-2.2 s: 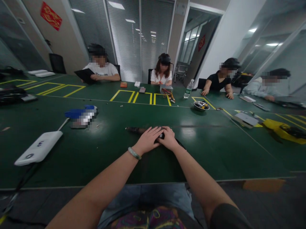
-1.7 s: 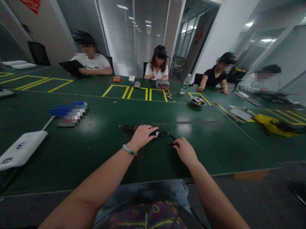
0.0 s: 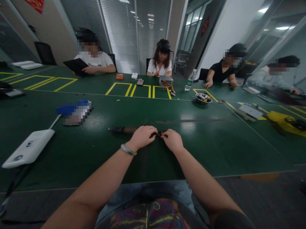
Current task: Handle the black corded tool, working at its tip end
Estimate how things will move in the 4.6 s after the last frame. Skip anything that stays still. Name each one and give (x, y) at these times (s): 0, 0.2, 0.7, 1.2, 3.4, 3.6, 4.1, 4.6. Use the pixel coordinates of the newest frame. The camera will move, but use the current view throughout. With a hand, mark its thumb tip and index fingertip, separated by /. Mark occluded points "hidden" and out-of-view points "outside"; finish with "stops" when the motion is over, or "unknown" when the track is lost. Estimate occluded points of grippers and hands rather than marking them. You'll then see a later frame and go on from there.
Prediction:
black corded electric screwdriver: (134, 131) (133, 131) (132, 131) (132, 131) (235, 135) (234, 133) stops
right hand: (162, 136)/(161, 136) (162, 136)/(161, 136) (161, 135)/(160, 135) (161, 135)/(160, 134) (240, 139)/(254, 139) (194, 129)/(202, 119) (140, 134)/(137, 129) (142, 135)/(140, 127)

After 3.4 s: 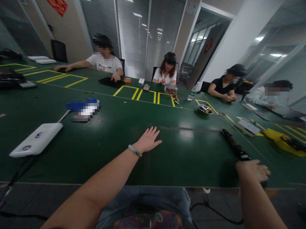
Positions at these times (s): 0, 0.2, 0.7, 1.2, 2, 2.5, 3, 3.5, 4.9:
black corded electric screwdriver: (236, 148) (235, 145) (235, 145) (235, 145) (233, 145) (234, 145) (236, 145) (232, 147) (146, 128)
right hand: (240, 152)/(253, 153) (198, 137)/(205, 129) (146, 137)/(144, 131) (148, 138)/(146, 130) (245, 155)/(259, 157) unknown

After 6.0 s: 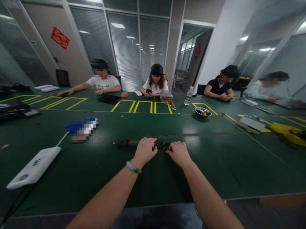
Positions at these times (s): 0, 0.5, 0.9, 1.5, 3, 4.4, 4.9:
black corded electric screwdriver: (136, 144) (139, 143) (138, 142) (137, 143) (137, 143) (225, 143) (227, 145)
right hand: (167, 152)/(171, 150) (168, 151)/(167, 150) (168, 150)/(168, 151) (165, 145)/(165, 145) (164, 144)/(163, 144) (232, 149)/(239, 146) (140, 153)/(136, 145)

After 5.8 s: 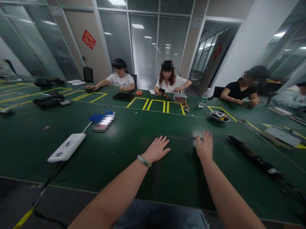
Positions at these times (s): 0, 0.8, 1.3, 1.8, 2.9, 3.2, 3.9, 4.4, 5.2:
black corded electric screwdriver: (252, 156) (246, 152) (236, 151) (169, 138) (156, 144) (155, 144) stops
right hand: (198, 138)/(203, 131) (252, 161)/(268, 162) (243, 159)/(251, 159) (174, 145)/(176, 139) (185, 154)/(187, 155) (191, 159)/(191, 159) (189, 143)/(187, 142) (182, 151)/(180, 151) (179, 151)/(178, 151)

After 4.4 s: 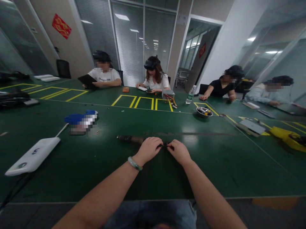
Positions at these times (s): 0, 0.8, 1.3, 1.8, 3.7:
black corded electric screwdriver: (140, 141) (140, 140) (140, 140) (139, 140) (242, 152)
left hand: (161, 147)/(164, 145) (161, 147)/(164, 145) (161, 147)/(164, 145) (161, 147)/(165, 143) (157, 148)/(156, 137)
right hand: (169, 147)/(168, 147) (167, 148)/(165, 147) (167, 147)/(165, 145) (166, 144)/(164, 143) (135, 154)/(131, 151)

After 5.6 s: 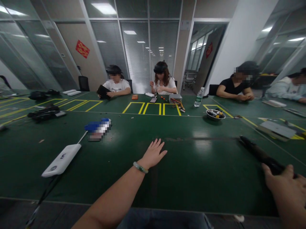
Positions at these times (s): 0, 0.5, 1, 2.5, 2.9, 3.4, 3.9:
black corded electric screwdriver: (262, 156) (252, 159) (242, 161) (148, 144) (149, 143) (150, 144) (146, 147)
left hand: (166, 152)/(165, 142) (166, 151)/(165, 142) (166, 150)/(165, 142) (164, 151)/(165, 143) (169, 152)/(170, 142) (170, 151)/(171, 144) (167, 152)/(169, 145)

